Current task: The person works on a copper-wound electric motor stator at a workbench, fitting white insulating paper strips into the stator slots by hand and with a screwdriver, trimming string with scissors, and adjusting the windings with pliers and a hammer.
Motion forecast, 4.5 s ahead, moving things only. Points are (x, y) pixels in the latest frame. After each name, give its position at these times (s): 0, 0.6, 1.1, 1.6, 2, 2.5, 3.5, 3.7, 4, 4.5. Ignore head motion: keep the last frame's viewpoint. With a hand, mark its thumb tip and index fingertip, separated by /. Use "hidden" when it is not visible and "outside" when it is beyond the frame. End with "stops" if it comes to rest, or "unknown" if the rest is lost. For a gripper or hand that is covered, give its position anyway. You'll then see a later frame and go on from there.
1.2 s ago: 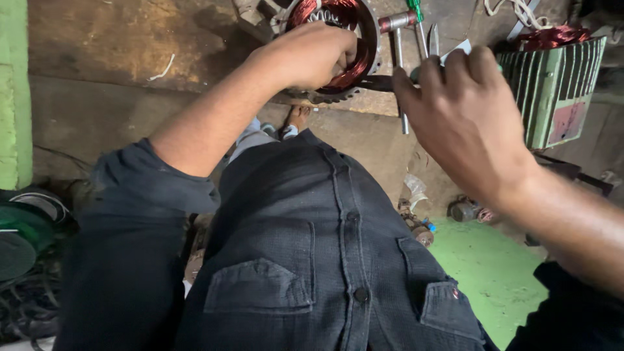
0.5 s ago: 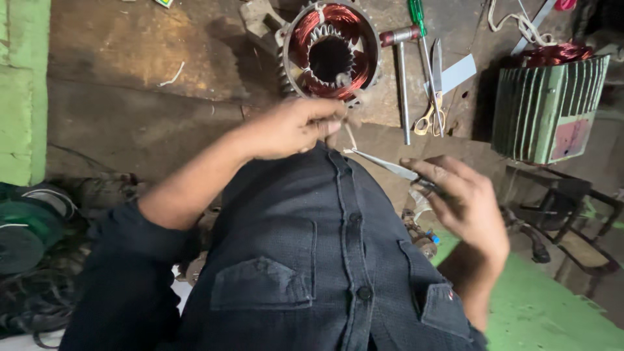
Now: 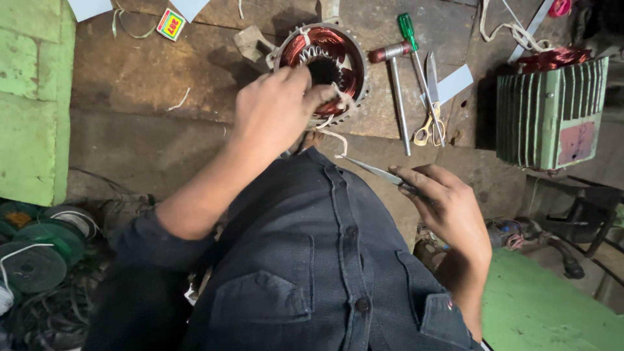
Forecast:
long-nose pliers with dark handles: (395, 179) (397, 175) (388, 176) (394, 113) (305, 129) (314, 95) (342, 93) (366, 71) (434, 98) (401, 143)
white binding string: (327, 125) (340, 130) (329, 144) (329, 144) (329, 152) (295, 145) (320, 121) (332, 106) (319, 69) (338, 85)
left hand: (330, 92)/(305, 89) (345, 104)/(354, 75) (331, 153)/(334, 143) (322, 150)/(322, 139) (319, 154)/(324, 144) (289, 140)/(300, 135) (316, 127)/(320, 103) (316, 110)/(311, 101) (306, 75)/(299, 71) (327, 96)/(327, 92)
right hand: (405, 193)/(395, 168) (407, 188)/(398, 166) (401, 186)/(389, 165) (391, 142)/(395, 114) (335, 136)/(317, 116) (326, 127)/(324, 95) (335, 126)/(345, 96) (342, 114)/(354, 88) (411, 125)/(424, 106) (412, 157)/(404, 131)

